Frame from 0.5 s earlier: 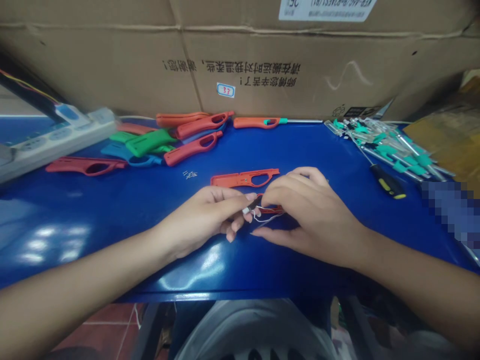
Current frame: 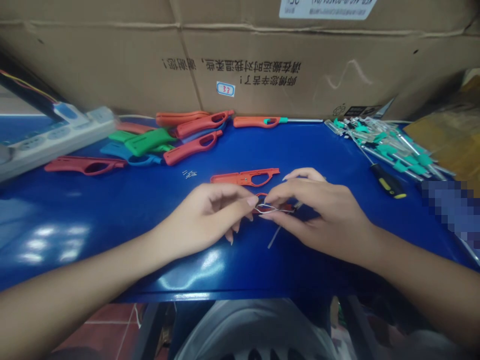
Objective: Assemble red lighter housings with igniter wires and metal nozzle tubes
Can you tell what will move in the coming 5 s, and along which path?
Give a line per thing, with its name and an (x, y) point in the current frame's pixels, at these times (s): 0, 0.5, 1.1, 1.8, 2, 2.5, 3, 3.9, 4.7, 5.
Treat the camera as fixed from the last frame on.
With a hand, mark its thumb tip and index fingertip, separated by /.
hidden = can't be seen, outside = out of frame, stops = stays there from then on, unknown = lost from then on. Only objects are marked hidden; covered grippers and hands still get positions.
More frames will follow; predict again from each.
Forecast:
metal nozzle tube with wired igniter: (273, 209) (276, 203) (266, 208) (267, 217) (264, 216) (273, 226) (271, 220) (270, 225) (269, 207) (266, 209)
left hand: (262, 200)/(259, 214) (260, 214)/(267, 206) (261, 217)/(264, 212) (264, 218)/(264, 225) (264, 221)/(265, 226) (263, 229)/(268, 227) (266, 222)/(264, 216) (265, 232)/(270, 227) (267, 217)/(267, 199) (265, 195)/(257, 226)
right hand: (266, 211)/(269, 210) (272, 203)/(273, 205) (276, 207)/(268, 214) (289, 213)/(271, 226) (278, 216)/(278, 234) (273, 228)/(277, 231) (271, 232)/(275, 223) (266, 222)/(270, 228) (276, 208)/(270, 214) (283, 209)/(274, 214)

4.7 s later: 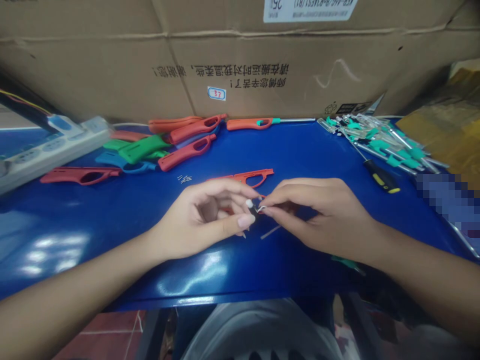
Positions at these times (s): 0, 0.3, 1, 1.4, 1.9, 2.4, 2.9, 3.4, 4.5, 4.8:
red lighter housing half: (251, 200) (251, 200) (251, 200) (251, 200) (240, 209) (242, 212) (240, 214) (251, 213) stops
metal nozzle tube with wired igniter: (261, 209) (259, 211) (261, 210) (262, 214) (267, 209) (267, 211) (267, 215) (280, 220) (284, 188) (283, 196)
left hand: (258, 219)/(259, 201) (257, 197)/(251, 229) (253, 209)/(251, 216) (252, 210)/(252, 216) (237, 217)/(250, 199) (243, 219)/(254, 201) (248, 224)/(256, 203) (247, 208)/(250, 208) (238, 191)/(237, 189) (236, 190)/(236, 188)
right hand: (269, 210)/(262, 216) (276, 210)/(269, 215) (266, 215)/(267, 212) (262, 210)/(256, 211) (262, 199)/(260, 200) (267, 199)/(263, 202) (262, 206)/(262, 206) (295, 232)/(306, 221) (303, 206)/(307, 203) (303, 209)/(288, 200)

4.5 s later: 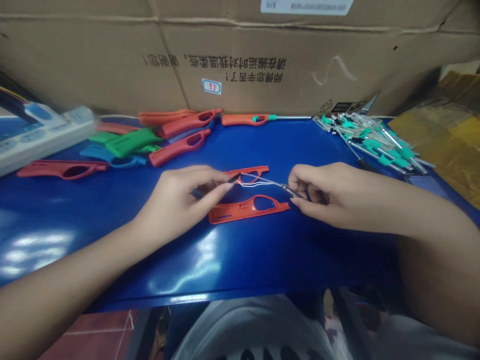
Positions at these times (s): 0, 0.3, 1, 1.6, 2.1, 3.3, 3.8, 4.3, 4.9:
metal nozzle tube with wired igniter: (279, 185) (278, 192) (278, 196) (277, 208) (257, 210) (260, 211) stops
left hand: (232, 187)/(231, 186) (230, 186)/(231, 184) (231, 189)/(231, 186) (240, 206)/(244, 204) (245, 211)/(248, 208) (245, 220)/(250, 211) stops
right hand: (297, 203)/(301, 200) (297, 206)/(283, 197) (293, 202)/(272, 205) (298, 208)/(284, 213) (259, 206)/(256, 205) (262, 205)/(268, 206) (266, 202)/(271, 203) (264, 203)/(272, 208) (268, 204)/(272, 212)

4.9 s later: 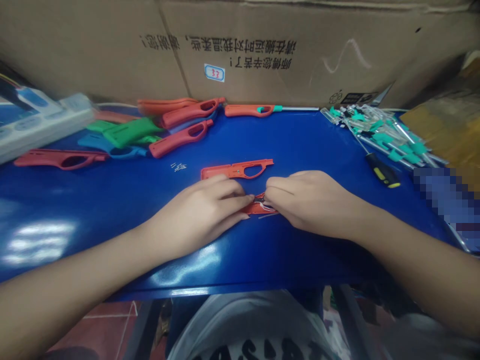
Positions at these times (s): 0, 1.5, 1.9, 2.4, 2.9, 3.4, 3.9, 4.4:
right hand: (272, 199)/(276, 207) (284, 203)/(280, 212) (283, 205)/(280, 213) (278, 204)/(278, 211) (269, 202)/(275, 207) (263, 201)/(267, 203) (262, 201)/(268, 203) (264, 197)/(265, 200)

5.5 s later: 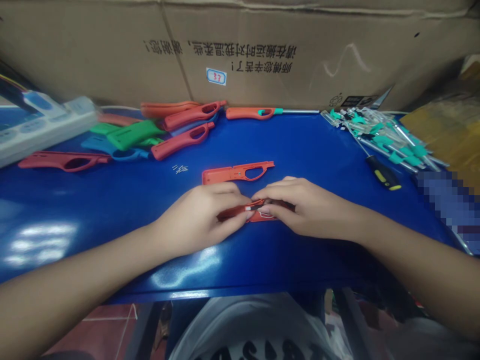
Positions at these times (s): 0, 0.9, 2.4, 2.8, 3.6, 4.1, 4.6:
red lighter housing half: (251, 212) (247, 210) (243, 197) (243, 198) (242, 200) (245, 216) (246, 224)
metal nozzle tube with wired igniter: (266, 212) (265, 213) (280, 191) (271, 199) (255, 202) (256, 209) (255, 209)
left hand: (250, 216)/(257, 210) (249, 213)/(251, 211) (240, 193)/(244, 195) (244, 194)/(245, 193) (248, 195)/(245, 203) (255, 205)/(254, 217) (259, 213)/(257, 225)
right hand: (262, 207)/(252, 214) (260, 207)/(264, 212) (285, 194)/(283, 193) (276, 200)/(282, 207) (260, 208)/(263, 211) (265, 215)/(265, 218) (272, 223)/(260, 227)

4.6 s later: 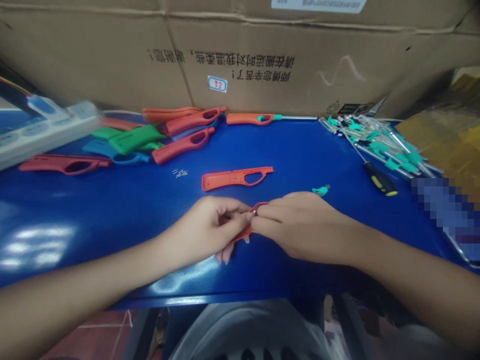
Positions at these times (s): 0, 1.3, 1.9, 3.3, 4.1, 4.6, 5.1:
red lighter housing half: (245, 229) (238, 206) (237, 201) (250, 210) (245, 210) (246, 209) (249, 209)
metal nozzle tube with wired igniter: (253, 214) (260, 213) (274, 196) (279, 210) (263, 214) stops
left hand: (258, 218)/(255, 230) (255, 209)/(252, 207) (242, 203)/(246, 196) (243, 219)/(250, 214) (243, 223)/(251, 221) (245, 222)/(250, 223) (241, 228)/(252, 220)
right hand: (271, 228)/(259, 231) (269, 210)/(268, 221) (282, 197)/(280, 197) (277, 217)/(272, 212) (268, 218)/(274, 219) (270, 208)/(277, 212) (271, 210)/(270, 217)

